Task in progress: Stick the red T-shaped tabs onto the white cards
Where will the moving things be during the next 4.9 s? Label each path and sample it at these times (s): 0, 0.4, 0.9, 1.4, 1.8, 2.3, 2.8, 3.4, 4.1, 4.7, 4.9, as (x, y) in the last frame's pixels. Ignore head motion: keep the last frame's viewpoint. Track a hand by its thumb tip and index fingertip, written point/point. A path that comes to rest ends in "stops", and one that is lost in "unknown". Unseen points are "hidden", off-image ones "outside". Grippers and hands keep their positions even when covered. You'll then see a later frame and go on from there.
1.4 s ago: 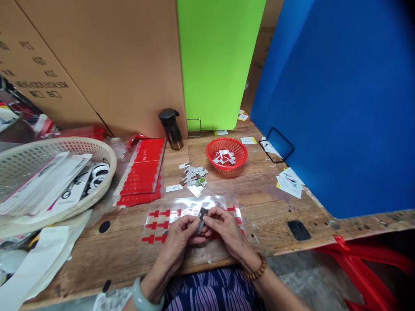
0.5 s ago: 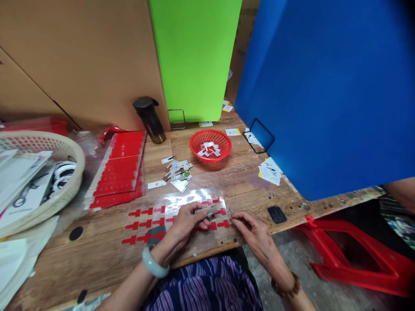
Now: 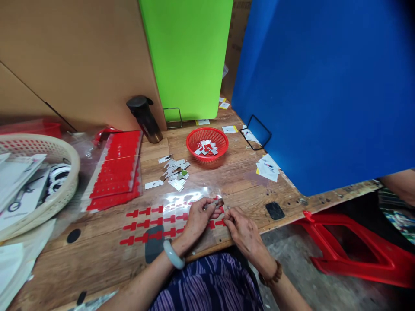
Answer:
small white card: (215, 204) (211, 201) (207, 198) (206, 197) (204, 202) (195, 215) (196, 215) (197, 214) (196, 214) stops
red T-shaped tab: (220, 223) (218, 221) (215, 216) (215, 217) (217, 212) (199, 215) (201, 215) stops
left hand: (220, 203)/(219, 204) (214, 202)/(212, 199) (210, 197)/(208, 196) (210, 195)/(208, 195) (208, 208)/(206, 197) (199, 222)/(199, 209) (200, 222)/(200, 209) (200, 221)/(202, 209) (203, 219)/(203, 208) (201, 213)/(198, 206) (201, 215)/(199, 208)
right hand: (228, 220)/(226, 225) (226, 220)/(220, 222) (222, 214)/(217, 217) (223, 222)/(220, 228) (223, 211)/(227, 214) (208, 213)/(209, 216) (210, 215)/(210, 218) (210, 214)/(210, 217) (209, 214)/(208, 216) (205, 215)/(205, 220) (208, 213)/(206, 214)

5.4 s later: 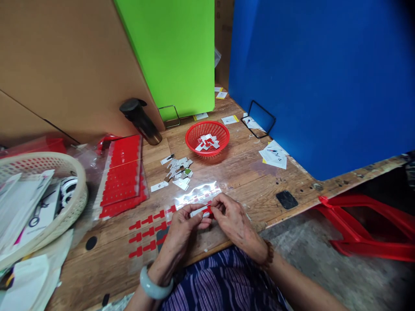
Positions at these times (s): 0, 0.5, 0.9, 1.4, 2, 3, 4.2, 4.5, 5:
small white card: (160, 186) (160, 186) (160, 186) (160, 186) (162, 183) (198, 210) (210, 189) (210, 189) (209, 194)
red T-shaped tab: (220, 200) (220, 200) (220, 200) (220, 200) (220, 200) hidden (218, 201) (218, 201) (223, 208)
left hand: (207, 213)/(203, 206) (205, 212)/(203, 206) (205, 213)/(202, 206) (196, 208)/(199, 206) (160, 187)/(158, 186) (207, 211)/(204, 208) (216, 189)/(211, 187) (215, 189)/(212, 187) (213, 198)/(210, 190)
right hand: (215, 208)/(212, 209) (212, 206)/(208, 203) (211, 203)/(208, 202) (201, 206)/(206, 210) (201, 163)/(204, 158) (206, 208)/(209, 206) (224, 199)/(217, 201) (224, 200)/(220, 206) (227, 204)/(229, 207)

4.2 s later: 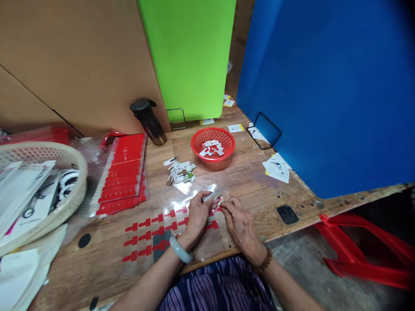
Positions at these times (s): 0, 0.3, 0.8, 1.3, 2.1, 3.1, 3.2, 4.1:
small white card: (212, 196) (213, 196) (211, 201) (204, 219) (204, 219) (201, 216) stops
red T-shaped tab: (219, 209) (219, 209) (224, 217) (210, 221) stops
left hand: (218, 197)/(213, 194) (217, 197)/(214, 194) (215, 206)/(211, 197) (211, 226)/(209, 213) (212, 226)/(210, 213) (209, 221)/(204, 212) stops
right hand: (225, 208)/(218, 210) (226, 209)/(221, 214) (229, 214)/(231, 217) (217, 217)/(218, 220) (218, 217)/(218, 220) (214, 218)/(213, 222) (215, 217)/(213, 222) (215, 214)/(213, 219)

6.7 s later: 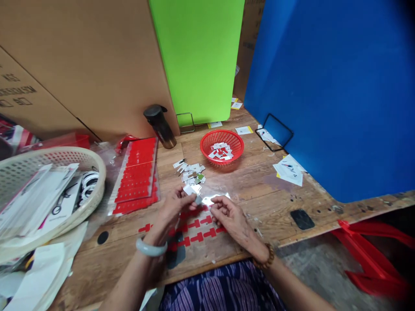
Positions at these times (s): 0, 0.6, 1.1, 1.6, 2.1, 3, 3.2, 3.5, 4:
small white card: (192, 194) (206, 219) (209, 226) (210, 198) (214, 191) (215, 195) (215, 205) (211, 214) (212, 215)
red T-shaped tab: (225, 201) (225, 201) (225, 201) (225, 201) (224, 202) (228, 207) (223, 209) (218, 214) (218, 214)
left hand: (199, 195)/(193, 193) (211, 219)/(207, 216) (216, 226)/(212, 224) (216, 197)/(210, 194) (218, 192)/(215, 187) (216, 197)/(215, 191) (217, 211)/(216, 202) (215, 217)/(217, 207) (215, 215)/(217, 207)
right hand: (211, 209)/(210, 204) (215, 226)/(211, 219) (215, 232)/(213, 227) (230, 199)/(226, 199) (231, 200)/(227, 202) (235, 206)/(237, 210) (230, 207)/(232, 210) (226, 213)/(228, 216) (225, 212)/(225, 216)

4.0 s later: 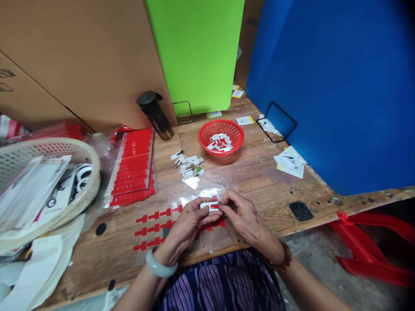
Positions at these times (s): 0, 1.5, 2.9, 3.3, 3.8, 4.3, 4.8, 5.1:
left hand: (213, 208)/(215, 199) (217, 207)/(214, 200) (213, 206)/(210, 200) stops
right hand: (223, 205)/(223, 208) (221, 205)/(221, 207) (221, 205)/(219, 206) (221, 204)/(219, 206) (220, 204)/(218, 206) (225, 196)/(222, 189) (210, 207)/(210, 203) (209, 204)/(212, 206)

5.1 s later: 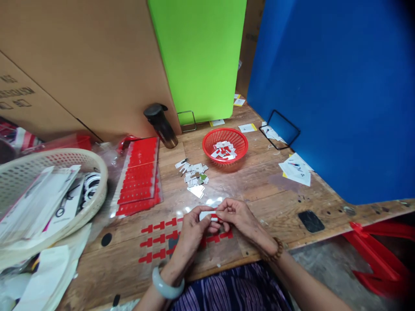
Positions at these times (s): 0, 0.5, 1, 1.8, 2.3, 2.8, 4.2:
small white card: (209, 216) (227, 151) hidden hidden hidden hidden hidden
small white card: hidden hidden (186, 174) (203, 205) (202, 206) (208, 212) (210, 218)
red T-shaped tab: hidden (218, 208) (218, 208) (218, 208) (216, 211) (217, 215) (214, 219)
left hand: (216, 214)/(214, 209) (192, 180)/(190, 177) (191, 178)/(188, 178) (206, 207)/(202, 205) (206, 207)/(202, 203) (209, 217)/(207, 208) (216, 221)/(214, 212)
right hand: (215, 214)/(218, 215) (230, 155)/(233, 146) (229, 208)/(225, 211) (224, 207)/(218, 210) (225, 214)/(223, 219) (224, 214)/(226, 216) (223, 216)/(222, 220)

